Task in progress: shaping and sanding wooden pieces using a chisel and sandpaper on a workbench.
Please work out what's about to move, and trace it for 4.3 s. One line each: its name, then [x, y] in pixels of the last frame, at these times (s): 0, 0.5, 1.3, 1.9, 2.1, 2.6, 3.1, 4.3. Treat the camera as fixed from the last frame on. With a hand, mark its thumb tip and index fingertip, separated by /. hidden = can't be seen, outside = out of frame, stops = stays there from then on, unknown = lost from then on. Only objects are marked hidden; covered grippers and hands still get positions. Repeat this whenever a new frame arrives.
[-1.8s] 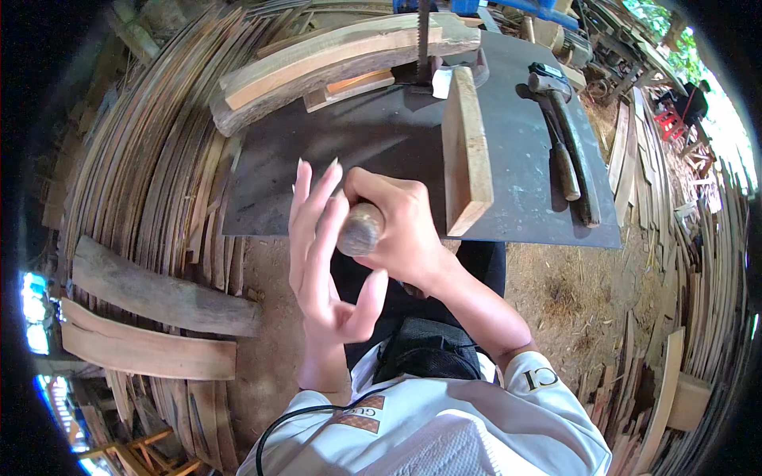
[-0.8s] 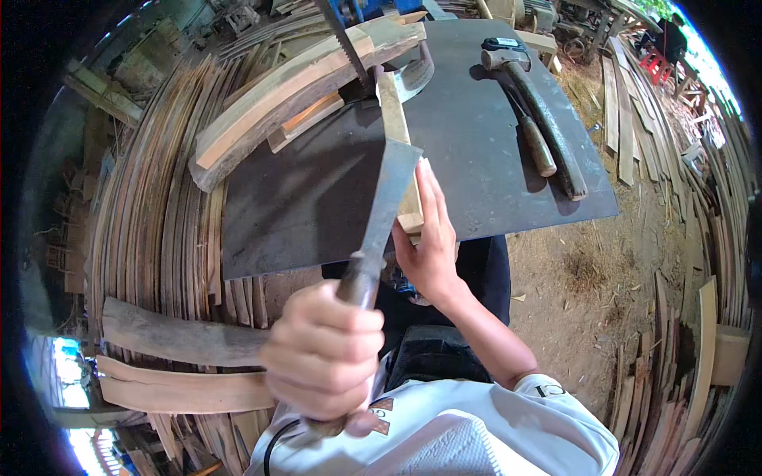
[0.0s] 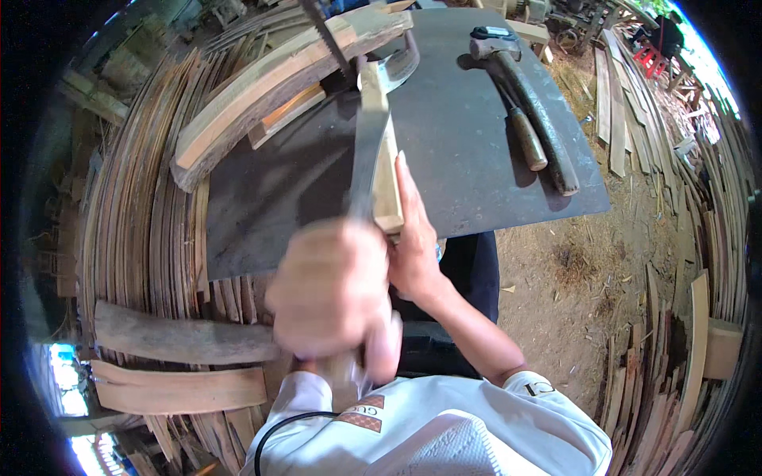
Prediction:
wooden-handled chisel: [357, 240] [334, 235] [277, 219] [296, 192] stops
sandpaper sheet: [395, 68] [395, 68] [395, 68] [395, 68] [395, 68] [395, 68] [394, 69] [304, 128]
left hand: [397, 330]/[366, 314] [366, 344]/[348, 316] [259, 249]/[290, 229] [335, 221]/[314, 200] [364, 222]/[334, 180] [425, 211]/[371, 154] [426, 215]/[390, 169] [415, 216]/[380, 166]
right hand: [383, 225]/[402, 159] [390, 227]/[412, 163] [387, 207]/[410, 159] [385, 213]/[407, 157] [392, 212]/[415, 161] [492, 165]/[504, 111] [378, 64]/[407, 62] [430, 133]/[362, 133]

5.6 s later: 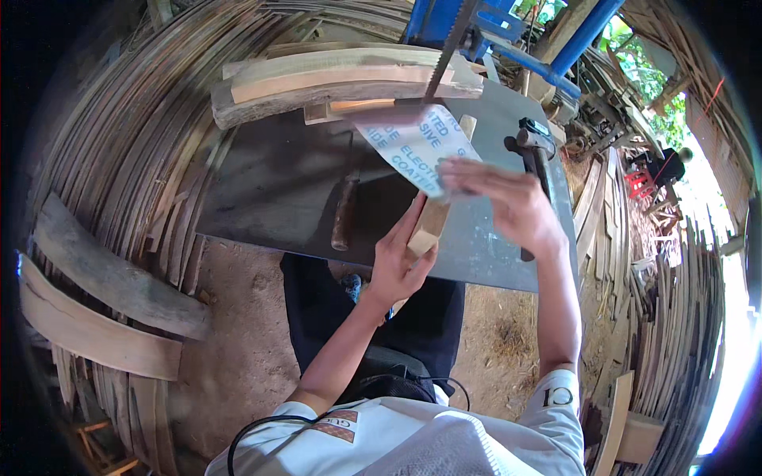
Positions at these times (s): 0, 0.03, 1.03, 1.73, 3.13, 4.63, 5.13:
short wide wooden board: [439, 200] [439, 200] [439, 200] [439, 200] [475, 196] [498, 209] [505, 208]
sandpaper sheet: [417, 143] [428, 139] [374, 137] [464, 133] [275, 141] [287, 152] [301, 156]
left hand: [435, 241]/[421, 191] [436, 242]/[423, 191] [357, 187]/[385, 164] [425, 152]/[463, 154] [272, 168]/[272, 162] [290, 181]/[290, 175] [298, 186]/[303, 175]
right hand: [501, 186]/[462, 162] [507, 179]/[470, 152] [465, 211]/[504, 160] [405, 244]/[459, 198] [481, 223]/[520, 201] [456, 231]/[447, 212] [486, 234]/[479, 206]

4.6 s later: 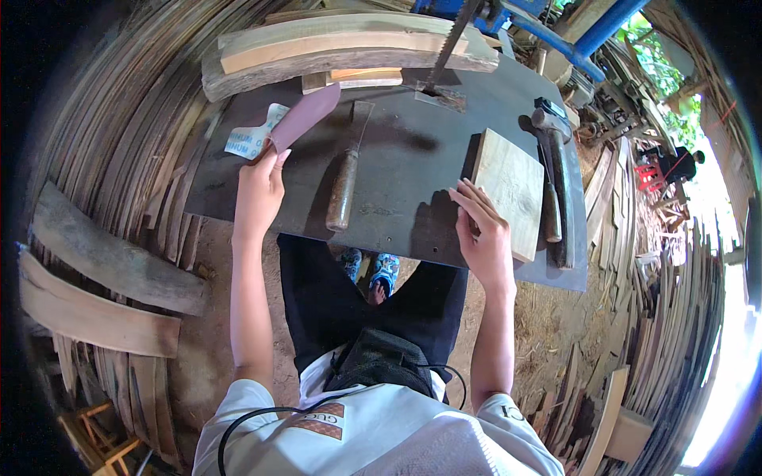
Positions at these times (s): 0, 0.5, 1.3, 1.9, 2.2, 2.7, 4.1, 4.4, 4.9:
sandpaper sheet: [283, 124] [299, 128] [529, 136] stops
long curved wooden plank: [339, 44] [339, 44] [339, 44] [339, 44] [349, 38] [309, 79] [434, 175] stops
left hand: [286, 155]/[287, 148] [295, 161]/[301, 149] [425, 98]/[442, 82] [316, 45]/[327, 7] [315, 54]/[333, 28] [257, 99]/[280, 66] [459, 186]/[466, 146] [393, 192]/[406, 149] [353, 226]/[364, 189]
right hand: [464, 214]/[455, 193] [495, 218]/[490, 189] [572, 312]/[577, 288] [564, 300]/[571, 289] [558, 302]/[564, 292] [556, 305]/[555, 294] [540, 318]/[533, 305] [532, 317]/[526, 309] [495, 305]/[493, 292]

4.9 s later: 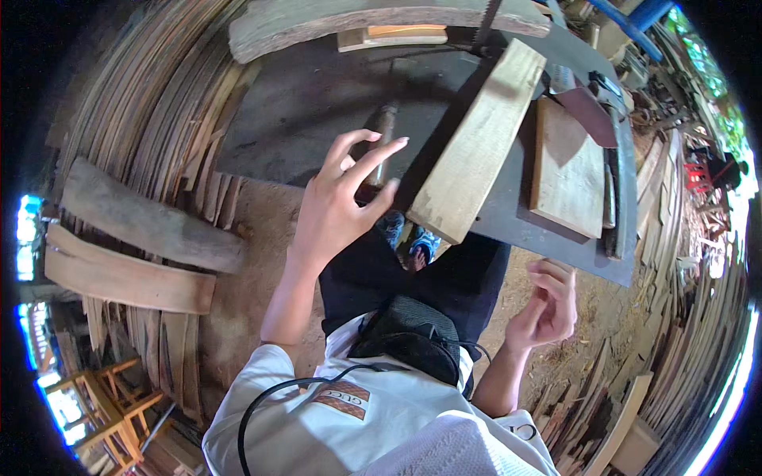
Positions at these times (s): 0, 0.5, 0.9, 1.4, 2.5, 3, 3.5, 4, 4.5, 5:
wooden-handled chisel: [388, 119] [388, 119] [389, 124] [440, 208] [529, 173] [538, 155] [530, 182] [529, 246] [496, 200] [471, 217]
left hand: [389, 186]/[403, 146] [410, 189]/[411, 140] [397, 182]/[389, 117] [380, 262]/[367, 215] [449, 276]/[477, 268] [446, 276]/[470, 271] [448, 279]/[467, 275] [450, 273]/[469, 273] [468, 302]/[475, 225] [492, 306]/[477, 279]
right hand: [536, 287]/[534, 272] [499, 254]/[488, 234] [494, 251]/[485, 232] [425, 216]/[433, 187] [505, 200]/[515, 219] [521, 184]/[530, 201] [519, 209]/[520, 225] [519, 264]/[522, 281] [460, 224]/[485, 189] [525, 241]/[572, 207]

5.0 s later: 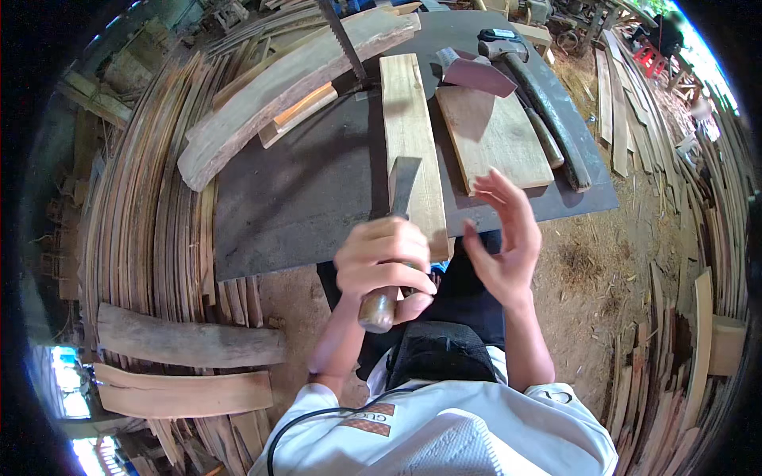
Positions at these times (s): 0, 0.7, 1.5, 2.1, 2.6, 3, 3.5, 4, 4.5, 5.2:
wooden-handled chisel: [393, 236] [394, 250] [414, 197] [372, 181] [291, 209] stops
sandpaper sheet: [474, 73] [474, 73] [474, 73] [474, 73] [474, 73] [474, 73] [437, 125] [411, 87] [412, 81] [436, 105]
left hand: [434, 300]/[418, 283] [429, 271]/[411, 281] [449, 224]/[431, 226] [393, 191]/[372, 205] [310, 226]/[301, 226] [327, 236]/[309, 224] [410, 296]/[413, 280] [440, 298]/[450, 272] [437, 298]/[448, 271] [444, 306]/[457, 273]
right hand: [471, 226]/[490, 172] [524, 214]/[525, 193] [535, 209]/[534, 193] [526, 220]/[524, 206] [522, 207]/[522, 189] [505, 85]/[528, 63] [461, 167]/[449, 145] [410, 126]/[409, 119] [410, 119]/[419, 117] [423, 138]/[430, 131]

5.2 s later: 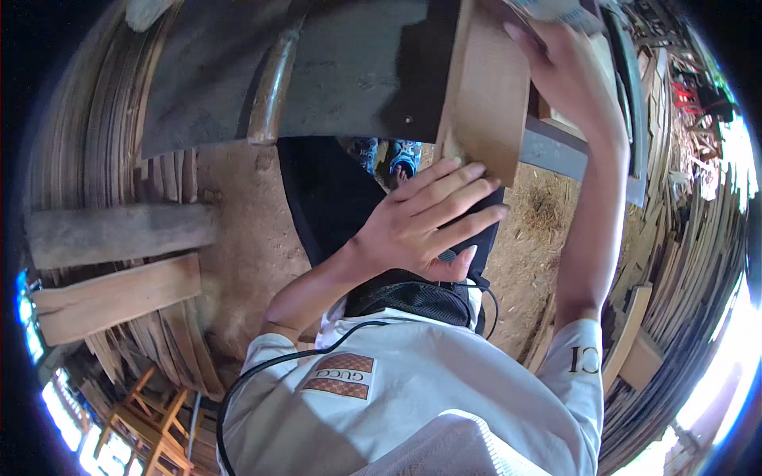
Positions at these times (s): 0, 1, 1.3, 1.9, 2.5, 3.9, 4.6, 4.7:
sandpaper sheet: [554, 12] [536, 5] outside [481, 64] outside [490, 37] outside outside
left hand: [468, 243]/[498, 209] [476, 257]/[505, 217] [471, 251]/[499, 213] [444, 145]/[479, 85] [492, 34]/[528, 33] [431, 45]/[490, 57] [473, 14]/[514, 19] [490, 25]/[529, 40]
right hand: [513, 32]/[519, 30] [529, 47]/[525, 36] [512, 20]/[515, 11] [509, 155]/[516, 109] [459, 204]/[471, 181] [451, 219]/[454, 195] [474, 212]/[473, 188] [505, 233]/[518, 209]

